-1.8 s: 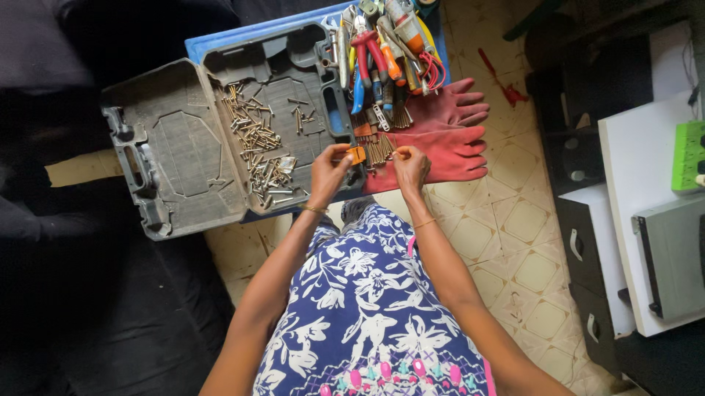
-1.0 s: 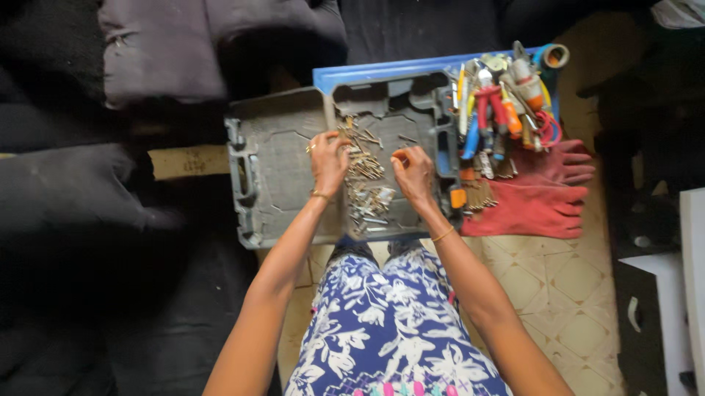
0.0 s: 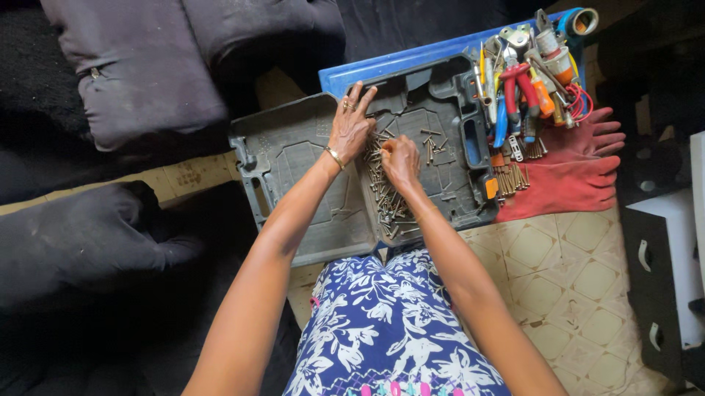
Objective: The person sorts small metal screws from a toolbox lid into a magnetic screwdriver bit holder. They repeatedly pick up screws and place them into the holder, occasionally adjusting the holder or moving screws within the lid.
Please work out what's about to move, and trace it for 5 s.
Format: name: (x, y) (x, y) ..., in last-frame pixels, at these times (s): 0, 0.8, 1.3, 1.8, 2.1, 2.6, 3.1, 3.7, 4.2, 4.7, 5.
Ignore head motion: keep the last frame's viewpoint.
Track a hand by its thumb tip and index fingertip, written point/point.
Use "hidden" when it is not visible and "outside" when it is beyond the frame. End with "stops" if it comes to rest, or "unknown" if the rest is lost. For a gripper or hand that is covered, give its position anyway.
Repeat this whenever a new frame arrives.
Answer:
long brass screw: (383, 147) (406, 161) (440, 176) (516, 179) (510, 177) hidden hidden hidden hidden hidden hidden
long brass screw: hidden (384, 123) (425, 171) (465, 187) (467, 188) (484, 191) (500, 171) (487, 166) (496, 169) stops
left hand: (372, 130)/(368, 131) (384, 130)/(382, 125) (429, 174)/(428, 168) (469, 192)/(468, 186) (474, 193)/(472, 182) (493, 194)/(484, 189) (449, 198)/(443, 191) (350, 184)/(348, 178) (341, 164)/(345, 158) (347, 160)/(345, 160) (348, 162)/(346, 161)
right hand: (383, 151)/(385, 147) (403, 162)/(405, 161) (442, 178)/(443, 171) (520, 180)/(525, 175) (513, 176)/(515, 172) (491, 198)/(488, 193) (508, 173)/(512, 169) (491, 164)/(493, 159) (379, 177)/(380, 170) (370, 160)/(371, 154) (367, 156)/(364, 151)

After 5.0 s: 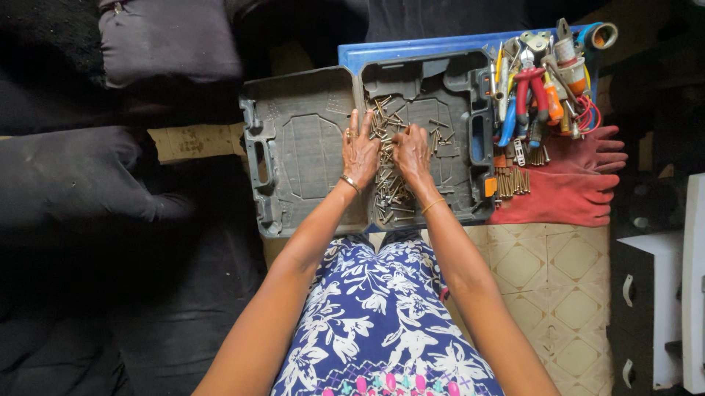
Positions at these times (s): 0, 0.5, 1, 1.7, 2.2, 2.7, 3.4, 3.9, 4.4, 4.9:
long brass screw: (395, 140) (415, 153) (452, 178) (523, 196) (519, 183) (516, 181) stops
long brass screw: hidden hidden hidden (381, 137) (444, 167) (514, 190) (523, 189) (525, 182) (517, 178) (517, 178)
left hand: (377, 149)/(375, 148) (379, 150)/(375, 148) (370, 154)/(374, 142) (382, 149)/(384, 147) (453, 167)/(452, 158) (515, 185)/(515, 173) (513, 193)/(512, 176) (503, 192)/(500, 179) (503, 192)/(500, 181) (498, 187)/(497, 177)
right hand: (396, 147)/(395, 140) (416, 153)/(420, 148) (455, 185)/(453, 178) (531, 198)/(538, 191) (531, 187)/(534, 183) (532, 199)/(528, 192) (531, 189)/(535, 187) (532, 177)/(537, 175) (542, 167)/(544, 167) (619, 243)/(620, 244)

